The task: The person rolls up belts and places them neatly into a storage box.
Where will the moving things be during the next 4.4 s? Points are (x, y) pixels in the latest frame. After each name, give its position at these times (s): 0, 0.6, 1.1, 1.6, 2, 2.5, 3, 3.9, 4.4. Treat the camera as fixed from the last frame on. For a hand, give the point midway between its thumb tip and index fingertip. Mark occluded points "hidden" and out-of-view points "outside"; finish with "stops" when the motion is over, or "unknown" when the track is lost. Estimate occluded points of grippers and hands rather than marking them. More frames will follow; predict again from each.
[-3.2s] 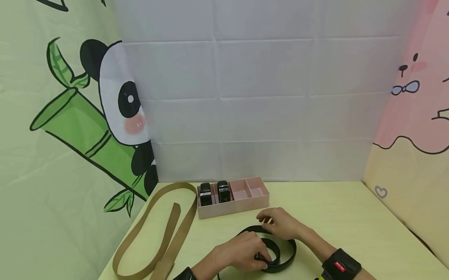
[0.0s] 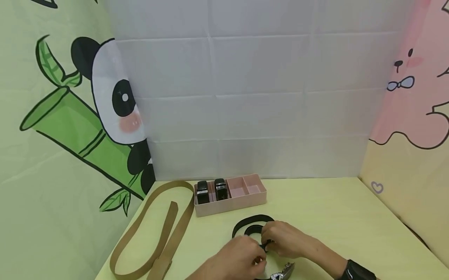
black belt with silver buckle: (254, 232) (254, 244) (253, 244) (253, 245) (258, 243) (259, 243) (263, 245) (260, 247) (260, 248)
left hand: (254, 260) (229, 224) (218, 244) (231, 239) (253, 248) unknown
right hand: (260, 249) (258, 250) (258, 249) (259, 249) (257, 247) (258, 252) outside (309, 251) (306, 245)

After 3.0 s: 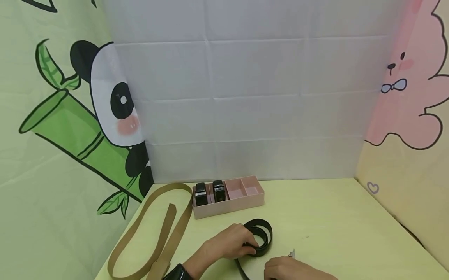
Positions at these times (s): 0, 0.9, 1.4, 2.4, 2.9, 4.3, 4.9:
black belt with silver buckle: (261, 246) (259, 247) (258, 249) (270, 255) (268, 251) (265, 255) (261, 260)
left hand: (249, 253) (246, 250) (246, 254) (258, 269) (261, 272) (261, 272) (247, 235)
right hand: outside (307, 251) (304, 245) (276, 230) (242, 230) (258, 244) (259, 244)

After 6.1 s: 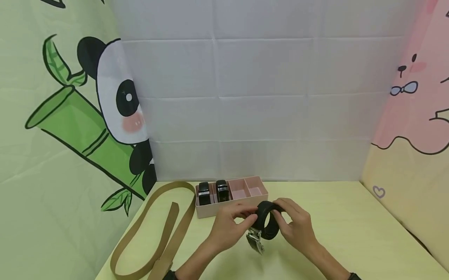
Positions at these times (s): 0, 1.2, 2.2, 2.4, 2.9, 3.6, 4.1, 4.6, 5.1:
black belt with silver buckle: (265, 222) (261, 222) (245, 181) (242, 176) (240, 176) (239, 184) (240, 186) stops
left hand: (251, 214) (251, 226) (236, 181) (234, 176) (232, 175) (232, 184) (232, 190) (232, 189) (203, 198)
right hand: (266, 208) (257, 205) (242, 185) (239, 179) (236, 181) (234, 190) (234, 189) (237, 192) (237, 214)

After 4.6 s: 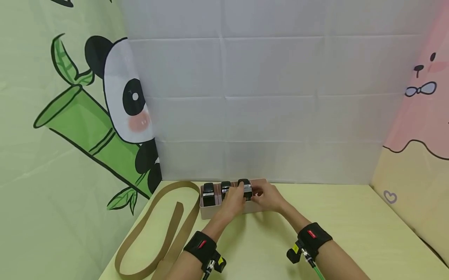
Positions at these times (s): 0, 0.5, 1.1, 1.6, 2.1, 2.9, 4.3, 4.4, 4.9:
tan canvas belt: (171, 230) (171, 230) (170, 231) (185, 233) (211, 231) (212, 264) (241, 279) outside (306, 242)
left hand: (237, 191) (207, 200) (134, 225) (136, 238) (168, 277) (238, 279) (230, 227) (228, 226) (230, 218)
right hand: (242, 194) (242, 216) (161, 259) (169, 268) outside (302, 267) (317, 233) (322, 237) (319, 246)

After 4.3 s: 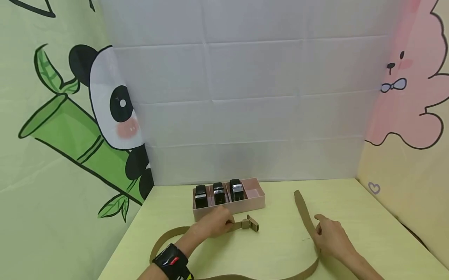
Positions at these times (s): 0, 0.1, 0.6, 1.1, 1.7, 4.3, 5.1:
tan canvas belt: (235, 276) (242, 276) (295, 235) (272, 241) (268, 241) (271, 238) (262, 233)
left hand: (223, 226) (221, 226) (223, 217) (245, 219) (240, 242) (231, 237) (227, 233)
right hand: (306, 226) (311, 229) (308, 238) (279, 241) (276, 240) (243, 221) (269, 210)

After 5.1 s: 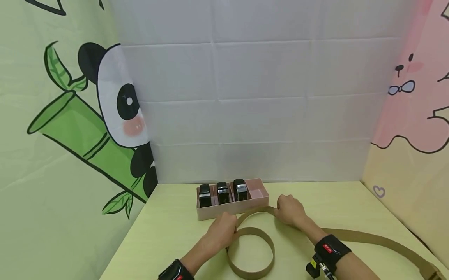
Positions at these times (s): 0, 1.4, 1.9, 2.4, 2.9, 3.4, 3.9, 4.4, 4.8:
tan canvas belt: (265, 235) (279, 217) (270, 239) (269, 239) (269, 239) (267, 238) (267, 238) (265, 234) (262, 233)

